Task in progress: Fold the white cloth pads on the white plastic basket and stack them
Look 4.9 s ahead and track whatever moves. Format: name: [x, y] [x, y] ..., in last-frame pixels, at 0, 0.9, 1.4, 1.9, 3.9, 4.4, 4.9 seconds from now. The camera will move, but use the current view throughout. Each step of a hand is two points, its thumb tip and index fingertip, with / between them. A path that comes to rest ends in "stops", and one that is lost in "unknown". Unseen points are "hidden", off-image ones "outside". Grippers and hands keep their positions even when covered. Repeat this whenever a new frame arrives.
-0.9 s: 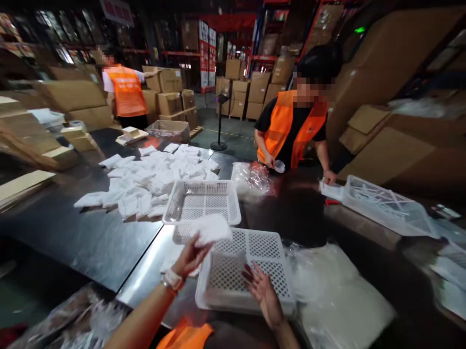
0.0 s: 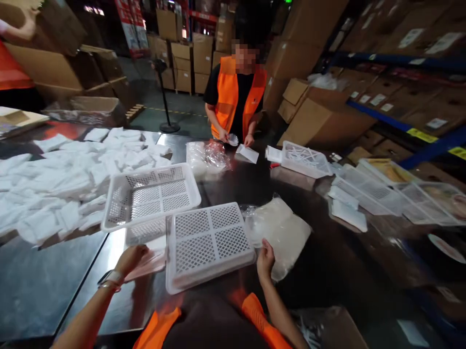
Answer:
white cloth pouch: hidden [146, 249] [118, 205] [196, 235] hidden [213, 229] [215, 233]
right hand: [262, 243]/[258, 238] [265, 253]/[263, 249] [262, 249]/[263, 252] [269, 242]/[264, 245] unknown

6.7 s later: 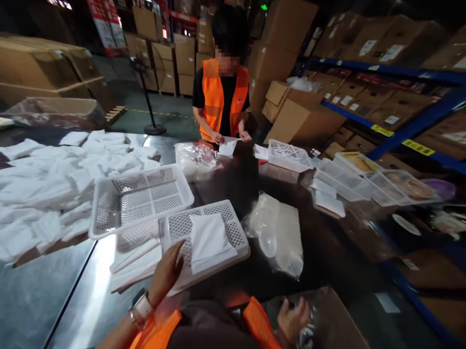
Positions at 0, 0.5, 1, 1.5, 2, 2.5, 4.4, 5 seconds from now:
white cloth pouch: [210, 241] [210, 237] [212, 235] [206, 242] [206, 235] [205, 237] [200, 234] hidden
left hand: [185, 255]/[187, 243] [199, 253]/[211, 244] unknown

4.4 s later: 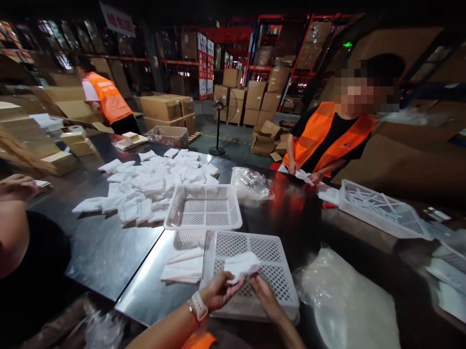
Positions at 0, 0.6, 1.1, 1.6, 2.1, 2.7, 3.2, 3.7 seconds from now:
white cloth pouch: [183, 265] [183, 265] [183, 265] [190, 264] [179, 212] [244, 274] [247, 282] hidden
translucent oval pad: [330, 324] [330, 324] [330, 324] [330, 324] hidden hidden [313, 314] [313, 306]
left hand: [234, 272]/[238, 264] [183, 262]/[187, 255] [184, 269]/[183, 267] [186, 262]/[189, 263] [177, 233]/[178, 225] [226, 272]/[237, 274] [234, 301]/[240, 305] unknown

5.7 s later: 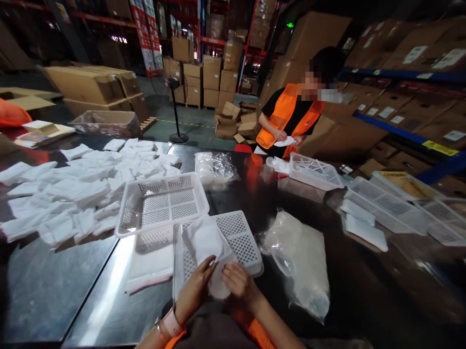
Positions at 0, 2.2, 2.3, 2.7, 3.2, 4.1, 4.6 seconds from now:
left hand: [198, 283]/[220, 262] [234, 250]/[234, 253] [236, 258]/[235, 261] [203, 258]/[210, 254] [198, 260]/[194, 259] [196, 260]/[192, 246] [188, 260]/[197, 249]

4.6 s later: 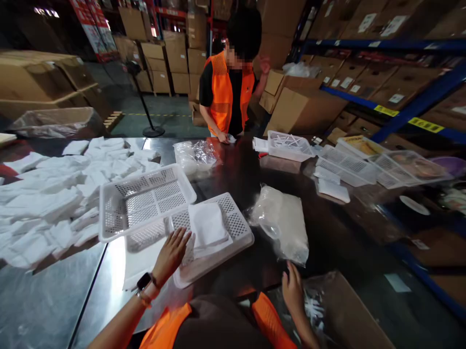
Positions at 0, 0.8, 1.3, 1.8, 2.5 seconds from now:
white cloth pouch: [208, 227] [211, 239] [206, 229] stops
left hand: [184, 247]/[191, 235] [196, 226]/[195, 236] [195, 246]/[202, 244] [197, 245]/[203, 241] [187, 231]/[191, 236]
right hand: [277, 263]/[274, 256] [220, 213]/[222, 221] [221, 237]/[216, 237] [221, 226]/[222, 233] [218, 219]/[219, 224]

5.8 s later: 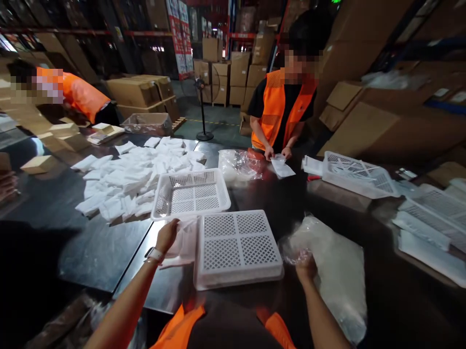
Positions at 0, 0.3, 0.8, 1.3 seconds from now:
white cloth pouch: [182, 238] [212, 237] [218, 239] [226, 251]
translucent oval pad: [295, 252] [302, 264] [267, 247] [231, 275]
left hand: [175, 225]/[178, 222] [212, 235]/[217, 233] [211, 255]/[217, 256] [217, 254]/[226, 255]
right hand: [299, 248]/[298, 255] [302, 260]/[300, 260] [255, 251]/[248, 243] [233, 297]/[232, 286]

